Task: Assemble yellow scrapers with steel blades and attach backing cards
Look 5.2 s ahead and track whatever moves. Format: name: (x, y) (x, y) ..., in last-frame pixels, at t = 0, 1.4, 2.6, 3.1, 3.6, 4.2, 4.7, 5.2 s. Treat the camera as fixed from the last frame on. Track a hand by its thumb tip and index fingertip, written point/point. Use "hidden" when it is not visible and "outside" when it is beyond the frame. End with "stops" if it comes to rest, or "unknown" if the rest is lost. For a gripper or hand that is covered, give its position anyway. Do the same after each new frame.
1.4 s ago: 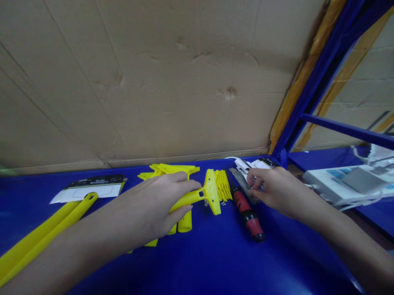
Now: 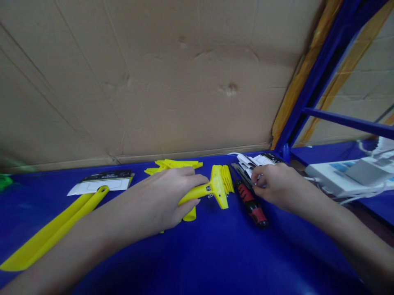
yellow scraper handle: (196, 193) (195, 193) hidden (182, 195) (179, 198) (181, 198) (186, 200) (184, 200)
steel scraper blade: hidden (246, 166) (220, 180) (223, 191) (220, 193) (220, 190) (222, 195) (221, 196)
right hand: (261, 185)/(255, 187) (255, 168)/(253, 173) (226, 191)/(221, 180) (215, 199)/(221, 194) (211, 199)/(221, 196) (209, 197)/(223, 196) (213, 198)/(216, 179) (213, 194)/(218, 168)

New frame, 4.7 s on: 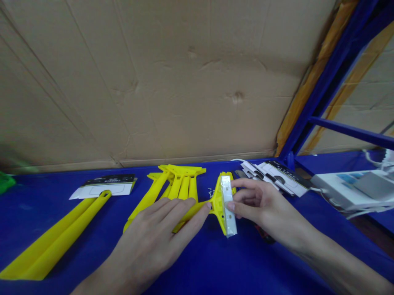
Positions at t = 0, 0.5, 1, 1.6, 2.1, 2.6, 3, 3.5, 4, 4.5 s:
yellow scraper handle: (192, 211) (191, 210) (191, 211) (186, 208) (185, 207) (185, 206) (185, 207) (184, 206) (185, 208) (187, 210)
steel scraper blade: (228, 206) (228, 207) (228, 207) (223, 202) (220, 199) (221, 200) (221, 200) (218, 200) (220, 202) (221, 204)
yellow blade clamp plate: hidden hidden hidden hidden hidden hidden hidden hidden (234, 186) (236, 172)
left hand: (186, 219)/(206, 211) (190, 221)/(205, 213) (189, 221)/(205, 211) (187, 217)/(200, 208) (182, 213)/(197, 208) (184, 215)/(197, 208) (184, 215)/(197, 209) (183, 216)/(198, 208) (184, 220)/(199, 209) (186, 220)/(200, 211)
right hand: (220, 210)/(222, 188) (220, 205)/(224, 176) (220, 201)/(224, 176) (240, 184)/(238, 175) (242, 190)/(236, 182) (245, 193)/(236, 184) (248, 194)/(236, 184) (240, 188)/(231, 177) (238, 184)/(231, 174) (250, 172)/(242, 169)

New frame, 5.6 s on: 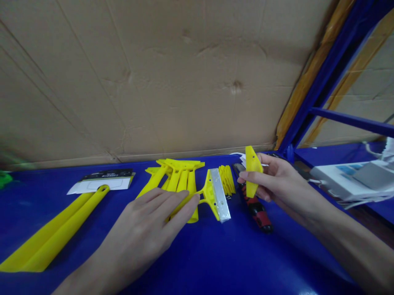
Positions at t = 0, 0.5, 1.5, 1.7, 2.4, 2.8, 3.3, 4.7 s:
yellow scraper handle: (185, 201) (184, 202) (185, 204) (185, 203) (185, 204) (185, 206) (185, 203) (195, 203)
steel scraper blade: (220, 194) (220, 195) (221, 197) (221, 197) (219, 198) (225, 221) (229, 209) (234, 194)
yellow blade clamp plate: (253, 171) (253, 169) (241, 166) (239, 167) (226, 185) (220, 193) (218, 193) (224, 194)
left hand: (181, 210)/(197, 203) (183, 210)/(198, 203) (184, 211)/(199, 205) (183, 212)/(199, 205) (186, 211)/(199, 204) (189, 213)/(200, 206) (186, 212)/(200, 204) (183, 208)/(220, 202)
right hand: (234, 175)/(245, 173) (232, 172)/(242, 174) (236, 172)/(240, 160) (236, 172)/(241, 170) (223, 184)/(233, 190) (211, 194)/(227, 197) (209, 193)/(230, 199) (214, 203)/(229, 194)

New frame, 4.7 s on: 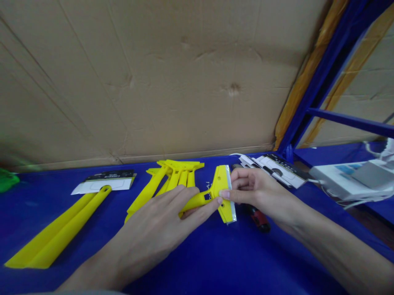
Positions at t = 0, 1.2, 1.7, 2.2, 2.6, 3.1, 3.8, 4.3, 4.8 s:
yellow scraper handle: (193, 202) (190, 203) (188, 202) (186, 202) (182, 199) (177, 194) (174, 198) (174, 197) (176, 200)
steel scraper blade: (231, 193) (226, 194) (224, 194) (224, 195) (218, 193) (210, 186) (207, 191) (206, 190) (208, 194)
yellow blade clamp plate: (222, 193) (217, 195) (215, 195) (214, 195) (209, 193) (202, 187) (199, 192) (199, 192) (201, 194)
left hand: (181, 207)/(218, 201) (181, 212)/(209, 203) (179, 209)/(206, 203) (170, 209)/(205, 204) (166, 206)/(202, 198) (159, 204)/(190, 194) (159, 203)/(192, 196) (153, 209)/(193, 196) (162, 207)/(194, 199)
right hand: (212, 201)/(227, 193) (208, 203)/(226, 197) (207, 201)/(223, 195) (208, 202)/(224, 196) (202, 199)/(218, 192) (198, 193)/(207, 186) (231, 194)/(227, 197) (225, 196)/(223, 200) (216, 185)/(223, 185)

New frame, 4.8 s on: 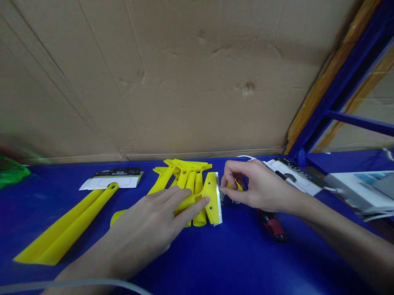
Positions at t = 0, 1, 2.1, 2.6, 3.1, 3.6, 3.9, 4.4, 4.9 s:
yellow scraper handle: (185, 202) (183, 199) (181, 197) (181, 197) (181, 198) (183, 198) (181, 196) (175, 188) (171, 187)
steel scraper blade: (219, 197) (219, 194) (216, 190) (215, 190) (216, 191) (217, 192) (214, 180) (210, 176) (205, 172)
yellow blade clamp plate: (211, 197) (210, 193) (208, 189) (207, 190) (208, 191) (209, 192) (207, 186) (203, 179) (198, 176)
small metal screw: (221, 188) (207, 177) (205, 176) (205, 178) (206, 178) (207, 178) (204, 176) (198, 168) (193, 165)
small metal screw: hidden hidden hidden hidden hidden (217, 189) (208, 199) hidden hidden
left hand: (171, 209)/(204, 201) (160, 209)/(201, 197) (163, 208)/(196, 195) (167, 205)/(197, 195) (164, 207)/(198, 196) (164, 209)/(204, 196) (166, 206)/(203, 191) (172, 199)/(194, 186) (173, 195)/(193, 180)
right hand: (227, 188)/(236, 189) (226, 184)/(232, 194) (229, 196)/(228, 201) (231, 196)/(232, 202) (236, 199)/(237, 203) (223, 186)/(244, 196) (212, 199)/(220, 212) (216, 203)/(220, 214) (210, 206)/(217, 216)

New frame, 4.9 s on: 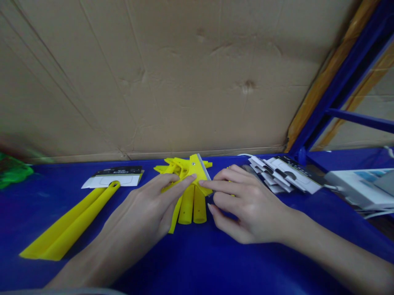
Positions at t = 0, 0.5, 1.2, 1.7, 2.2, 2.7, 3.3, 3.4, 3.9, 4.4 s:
right hand: (211, 203)/(217, 213) (216, 203)/(214, 206) (215, 209)/(221, 215) (211, 194)/(213, 196) (210, 208)/(207, 198) (217, 209)/(213, 200) (215, 191)/(214, 196) (215, 192)/(213, 198) (215, 194)/(211, 199) (214, 196)/(213, 203)

